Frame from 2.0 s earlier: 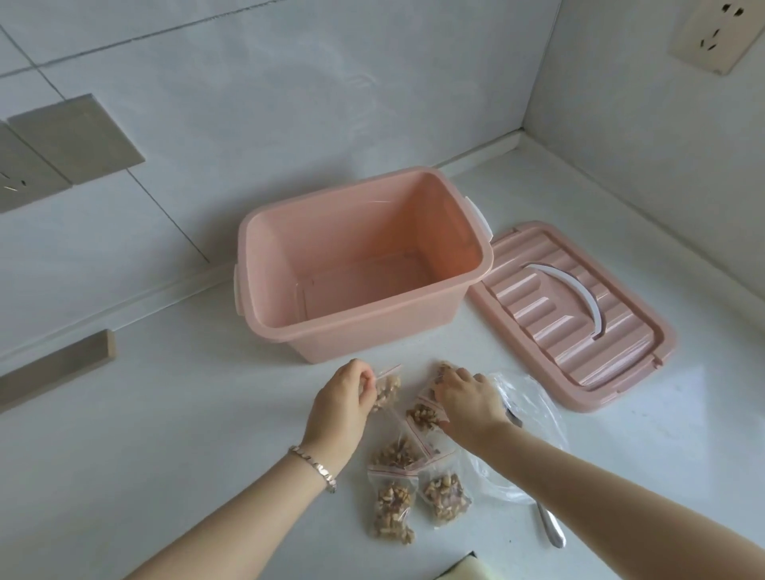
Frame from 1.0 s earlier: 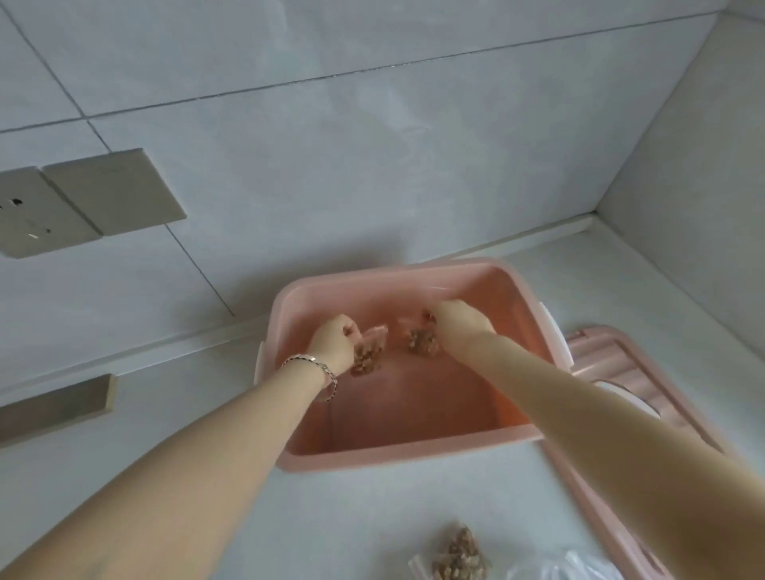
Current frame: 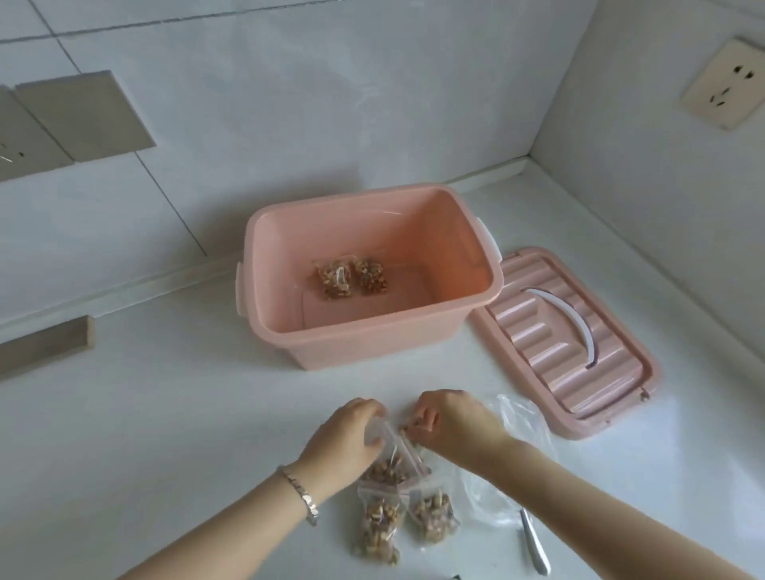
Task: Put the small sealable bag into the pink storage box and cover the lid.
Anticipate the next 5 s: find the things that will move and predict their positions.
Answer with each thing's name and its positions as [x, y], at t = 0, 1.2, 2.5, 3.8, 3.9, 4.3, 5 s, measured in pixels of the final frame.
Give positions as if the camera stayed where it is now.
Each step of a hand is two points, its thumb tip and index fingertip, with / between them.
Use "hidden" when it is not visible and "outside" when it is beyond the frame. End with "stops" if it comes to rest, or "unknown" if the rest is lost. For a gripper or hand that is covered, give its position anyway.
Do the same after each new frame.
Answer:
small zip bag of nuts: [390, 462] [330, 442] [336, 287] [332, 277] stops
small zip bag of nuts: [417, 433] hidden [373, 279] [374, 272] stops
small zip bag of nuts: [380, 524] [380, 524] hidden [352, 380] [341, 314] [342, 300] [338, 297]
small zip bag of nuts: [434, 512] [434, 512] hidden [443, 382] [446, 345] [404, 271] [375, 290]
left hand: [383, 429]/[387, 409] [311, 438]/[300, 451] [335, 273]/[329, 254] [328, 355]/[336, 359] [322, 304]/[329, 311] [329, 282]/[341, 280] [334, 277]/[336, 263]
right hand: [406, 426]/[411, 415] [413, 409]/[413, 411] [394, 253]/[387, 247] [463, 369]/[460, 371] [467, 333]/[464, 333] [413, 251]/[406, 252] [393, 258]/[385, 255]

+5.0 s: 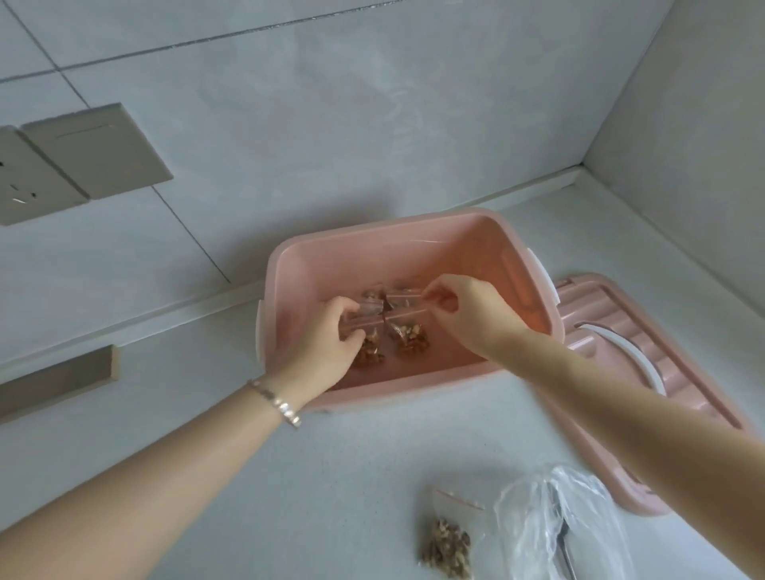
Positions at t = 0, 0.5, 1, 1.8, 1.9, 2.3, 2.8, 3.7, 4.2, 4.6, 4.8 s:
small zip bag of nuts: [449, 542] [448, 543] [447, 558] [406, 337] [394, 350] [393, 349] [393, 349] [393, 349] hidden hidden hidden
pink lid with white handle: [633, 383] [633, 383] [633, 383] [633, 383] [633, 383] [633, 383] [626, 382] [546, 247] [410, 307] [400, 292] [401, 292]
left hand: [363, 324]/[365, 306] [344, 400]/[335, 390] [345, 397]/[336, 387] [342, 398]/[338, 389] [340, 397]/[339, 388] [345, 392]/[338, 387] [354, 393]/[331, 384] [351, 401]/[330, 358] [299, 352]/[281, 305] [279, 322]/[273, 274] [281, 321]/[282, 293]
right hand: [430, 302]/[420, 298] [455, 508]/[454, 479] [469, 523]/[469, 542] [406, 315]/[393, 320] [402, 323]/[390, 327] [475, 291]/[458, 280] [573, 425]/[591, 419] [580, 384]/[594, 362] [478, 396]/[477, 371] [532, 277]/[523, 256] [530, 273]/[523, 246]

